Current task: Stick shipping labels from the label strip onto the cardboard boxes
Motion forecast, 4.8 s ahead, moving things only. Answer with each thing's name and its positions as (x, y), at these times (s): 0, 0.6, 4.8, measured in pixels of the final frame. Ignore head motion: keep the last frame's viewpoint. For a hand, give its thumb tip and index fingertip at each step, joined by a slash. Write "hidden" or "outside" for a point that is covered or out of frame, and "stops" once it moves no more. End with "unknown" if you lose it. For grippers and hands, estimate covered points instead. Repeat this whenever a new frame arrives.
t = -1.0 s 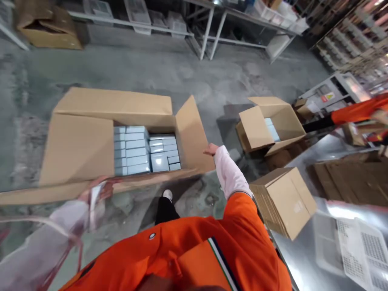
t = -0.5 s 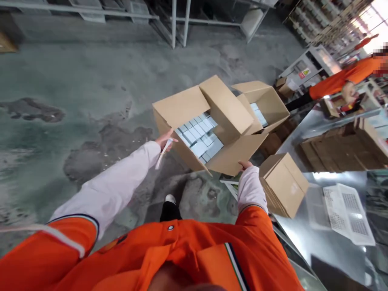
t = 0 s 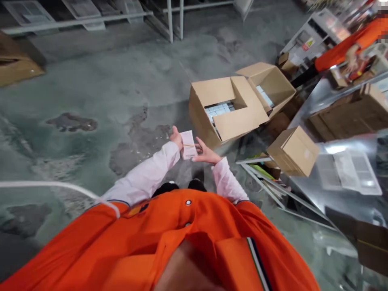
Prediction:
folded shipping label strip: (189, 145) (212, 169) hidden
left hand: (174, 127)/(181, 132) (202, 171)/(214, 162) (330, 158)/(320, 151)
right hand: (190, 156)/(192, 138) (211, 181)/(213, 171) unknown

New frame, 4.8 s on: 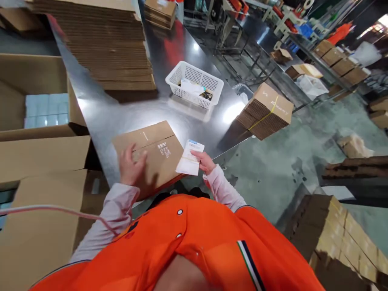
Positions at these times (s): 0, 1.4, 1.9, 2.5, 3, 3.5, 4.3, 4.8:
folded shipping label strip: hidden (212, 95) (184, 133) (143, 167) stops
black pen: hidden hidden hidden (161, 116) (137, 147) (139, 149) stops
left hand: (153, 152)/(144, 147) (212, 85)/(209, 87) (184, 131)/(178, 134) (139, 174)/(122, 184) (153, 167)/(150, 165) stops

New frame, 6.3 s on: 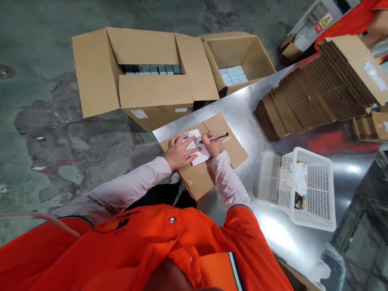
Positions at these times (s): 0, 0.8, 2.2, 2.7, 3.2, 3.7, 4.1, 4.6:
folded shipping label strip: (196, 147) (196, 147) hidden (241, 175) (204, 194) (165, 201) (155, 204) (165, 201)
black pen: (215, 137) (217, 138) (313, 179) hidden hidden hidden hidden hidden
right hand: (204, 133)/(208, 142) (205, 133)/(209, 142) (309, 179)/(322, 178) (274, 173)/(264, 166) (198, 205)/(202, 186) (153, 222)/(165, 209) (150, 220)/(160, 209) (166, 204)/(181, 197)

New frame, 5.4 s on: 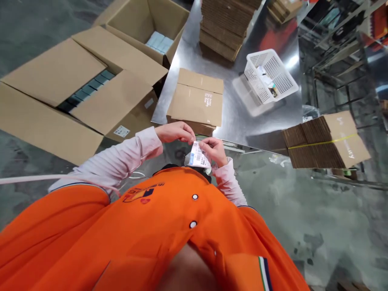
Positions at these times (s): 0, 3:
folded shipping label strip: (199, 158) (223, 114)
flattened cardboard box: (196, 98) (248, 112)
single white shipping label: (197, 156) (245, 119)
left hand: (193, 142)/(193, 143) (231, 98)/(234, 97)
right hand: (198, 144)/(199, 147) (258, 117)/(259, 118)

